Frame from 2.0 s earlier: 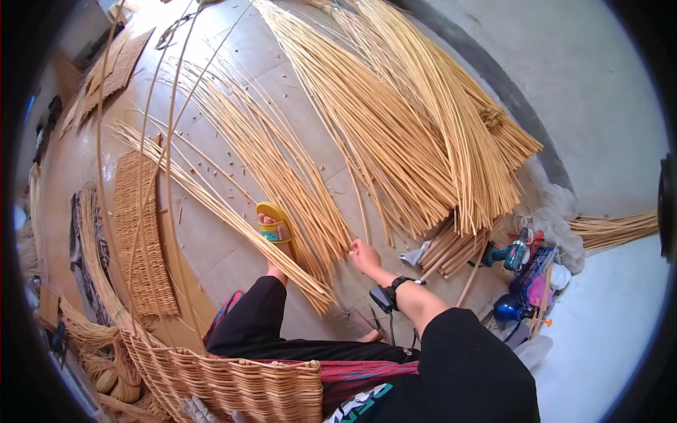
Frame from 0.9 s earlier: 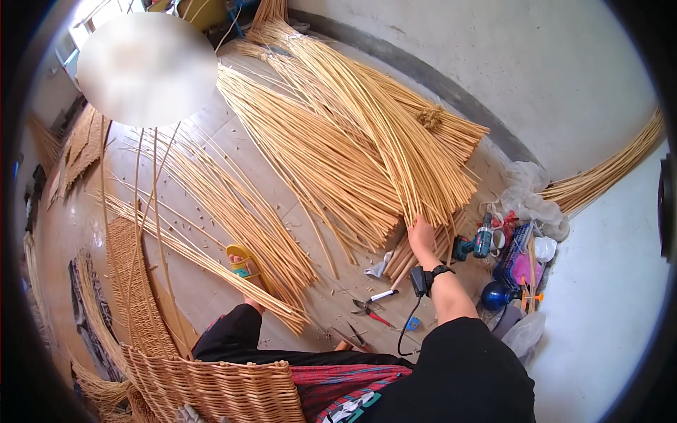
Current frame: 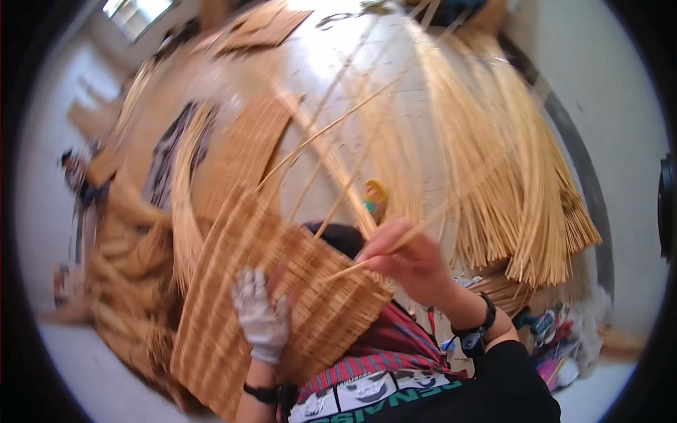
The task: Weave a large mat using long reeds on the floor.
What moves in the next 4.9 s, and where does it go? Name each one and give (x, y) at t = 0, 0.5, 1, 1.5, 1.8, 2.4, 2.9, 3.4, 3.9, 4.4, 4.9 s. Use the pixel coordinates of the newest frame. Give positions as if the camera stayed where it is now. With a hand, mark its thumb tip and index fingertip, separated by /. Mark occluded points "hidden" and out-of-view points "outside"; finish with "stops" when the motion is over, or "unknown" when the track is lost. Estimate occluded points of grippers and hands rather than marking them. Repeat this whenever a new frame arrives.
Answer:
woven wicker panel: (270, 301) (261, 302) (259, 297) (257, 292) (254, 291) (259, 302) (242, 320) (325, 265) (360, 285) (361, 284) (344, 268)
long single reed: (450, 201) (385, 152) (404, 123) (399, 139) (403, 130) (419, 120) (398, 121) (434, 202) (507, 203) (521, 203) (508, 182)
translucent plastic bag: (516, 416) (516, 416) (516, 416) (516, 416) (516, 416) (516, 416) (516, 416) (516, 416) (516, 416) outside outside
right hand: (367, 265)/(368, 257) (359, 210)/(360, 202) (362, 196)/(364, 194) (355, 210)/(356, 209) (353, 215)/(354, 212) (353, 245)/(355, 239) (367, 258)/(364, 252) (400, 357)/(407, 348) (473, 420)/(485, 420) outside outside

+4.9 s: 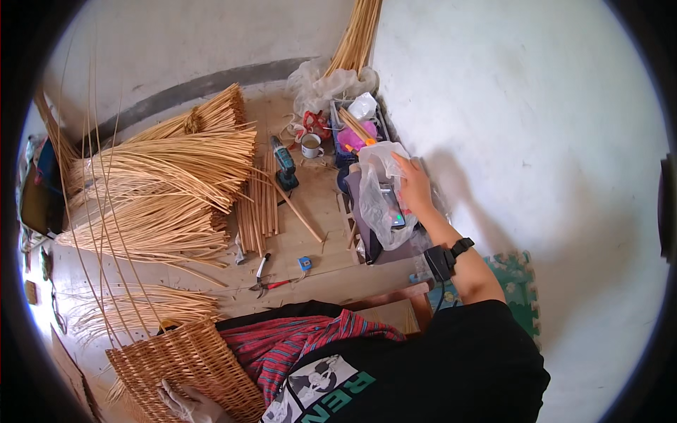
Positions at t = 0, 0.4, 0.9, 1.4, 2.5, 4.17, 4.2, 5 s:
woven wicker panel: (188, 375) (185, 379) (194, 399) (193, 412) outside outside outside outside
long single reed: (122, 238) (115, 244) (116, 247) (118, 251) (122, 317) (109, 333) stops
long single reed: hidden hidden hidden hidden (155, 292) (107, 291) (107, 288) (103, 300)
translucent plastic bag: (385, 196) (383, 195) (356, 192) (356, 192) (356, 192) hidden hidden hidden
left hand: (179, 385)/(159, 381) (179, 387)/(161, 382) (191, 397)/(171, 394) (200, 402)/(176, 401) outside (218, 413)/outside (215, 408)/(200, 421) (203, 367)/(183, 402)
right hand: (405, 176)/(394, 152) (401, 176)/(394, 151) (424, 175)/(434, 161) (264, 125)/(258, 118) (221, 298)/(216, 295) (144, 324)/(146, 324) (147, 327)/(149, 326) (149, 337)/(151, 337)

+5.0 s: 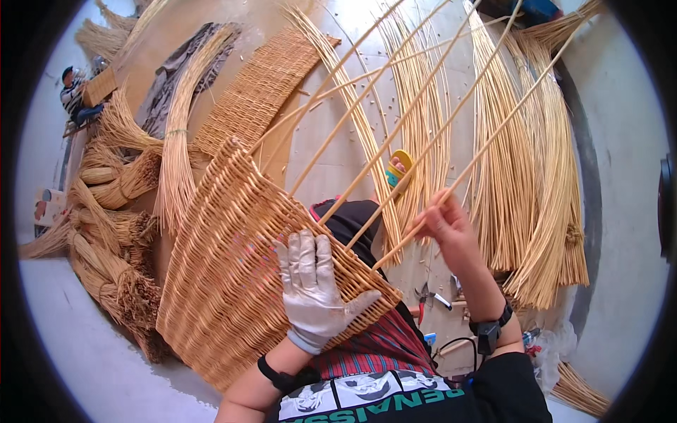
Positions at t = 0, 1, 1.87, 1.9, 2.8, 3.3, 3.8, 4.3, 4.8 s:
woven wicker panel: (259, 270) (260, 262) (204, 293) (204, 291) (221, 272) (246, 282) (245, 259) (233, 264) (230, 264)
long single reed: (444, 127) (443, 128) (414, 56) (414, 52) (403, 104) (396, 135) (369, 100) (378, 106) (386, 100)
long single reed: (495, 135) (488, 158) (462, 86) (463, 81) (505, 92) (439, 163) (451, 112) (442, 113) (438, 113)
long single reed: hidden hidden hidden hidden hidden hidden hidden (477, 192) (501, 146)
left hand: (375, 292)/(320, 239) (375, 292)/(321, 243) (382, 280)/(332, 227) (383, 280)/(332, 227) (378, 288)/(323, 237) (366, 293)/(308, 237) (331, 313)/(313, 247) (360, 289)/(297, 236) (363, 281)/(301, 231)
right hand: (429, 207)/(428, 207) (431, 217)/(430, 216) (407, 217)/(408, 210) (404, 220)/(406, 219) (373, 262)/(369, 264) (371, 252)/(387, 239) (388, 226)/(396, 224) (461, 233)/(461, 216) (395, 219)/(399, 211)

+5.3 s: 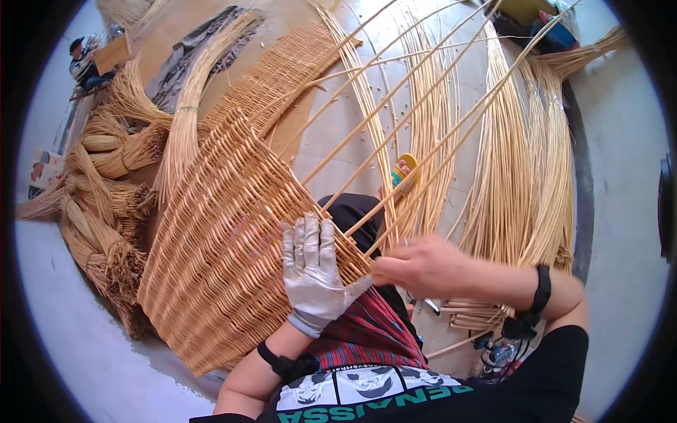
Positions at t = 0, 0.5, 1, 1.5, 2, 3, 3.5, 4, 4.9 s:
woven wicker panel: (238, 241) (242, 231) (234, 240) (227, 241) (208, 274) (210, 289) (264, 272) (265, 275) (319, 282)
long single reed: (413, 108) (421, 116) (400, 118) (447, 94) (488, 20) (404, 41) hidden hidden hidden
long single reed: (455, 129) (461, 134) (449, 132) (488, 122) (560, 106) (444, 81) (442, 99) (437, 98) hidden
long single reed: (465, 135) (472, 139) (461, 128) (495, 130) (551, 111) (467, 100) (416, 149) (417, 128) hidden
left hand: (373, 275)/(324, 222) (369, 277)/(327, 225) (318, 274)/(295, 240) (365, 280)/(357, 243) (396, 286)/(404, 241) (369, 251)/(374, 210) (351, 266)/(358, 220) (346, 264)/(344, 209) (349, 269)/(340, 211)
right hand: (386, 281)/(381, 272) (390, 259)/(385, 253) (366, 268)/(384, 248) (376, 276)/(381, 254) (429, 200)/(428, 193) (427, 173)/(412, 157) (363, 373)/(364, 354) (342, 366)/(346, 357) (363, 331)/(363, 316)

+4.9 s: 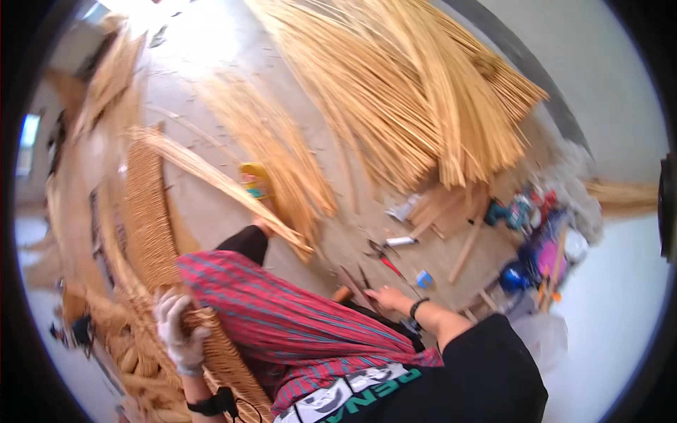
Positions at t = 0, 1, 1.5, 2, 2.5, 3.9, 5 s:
woven wicker panel: (206, 354) (185, 365) (185, 364) (183, 366) (199, 381) (200, 386) (218, 382)
long single reed: hidden (117, 168) (100, 197) (103, 195) (89, 196) hidden hidden
long single reed: hidden (134, 130) (121, 166) (115, 158) (101, 170) (86, 162) (84, 181)
long single reed: hidden (142, 128) (128, 164) (128, 172) (113, 173) (94, 162) (93, 180)
dark-handled knife: (367, 283) hidden hidden (179, 235) (174, 39) (214, 179) (186, 175)
left hand: (214, 332)/(184, 299) (226, 310)/(203, 287) (221, 310)/(196, 286) (209, 307)/(193, 288) (208, 307)/(193, 289) (202, 306)/(194, 290) (193, 291)/(189, 279)
right hand: (378, 303)/(366, 293) (417, 149)/(419, 142) unknown

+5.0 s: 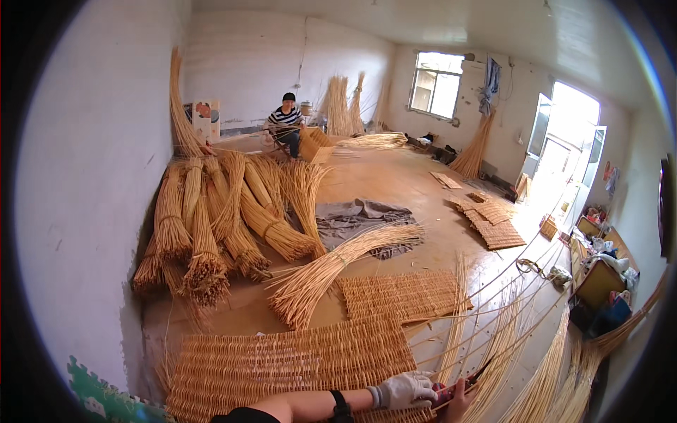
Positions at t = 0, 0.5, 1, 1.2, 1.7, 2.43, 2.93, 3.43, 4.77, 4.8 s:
woven wicker panel: (296, 372) (301, 368) (307, 368) (312, 371) (327, 373) (321, 373) (368, 392) (372, 387) (390, 380) (390, 381)
long single reed: hidden hidden hidden (502, 327) (498, 338) (498, 336) (484, 351) (494, 347) (474, 359) (474, 359)
long single reed: (524, 333) (534, 336) (529, 342) (527, 345) (521, 351) (523, 349) (496, 366) (504, 363) (483, 381) (483, 381)
long single reed: (524, 344) (533, 346) (528, 352) (526, 354) (518, 363) (520, 361) (498, 372) (505, 369) (495, 388) (495, 388)
dark-handled knife: (476, 375) (476, 381) (475, 379) (477, 381) (475, 382) (469, 415) outside outside outside outside
left hand: (431, 403)/(434, 397) (428, 404)/(431, 398) (429, 406)/(434, 400) (431, 408)/(437, 402) outside/(438, 399) outside/(438, 398) outside/(436, 399) outside/(440, 400) outside/(437, 419) outside/(436, 419)
right hand: (463, 378)/(458, 387) (466, 385)/(470, 386) (466, 387)/(466, 383) (469, 387)/(469, 384) (468, 389)/(468, 384) (463, 421)/(460, 416) outside outside outside outside

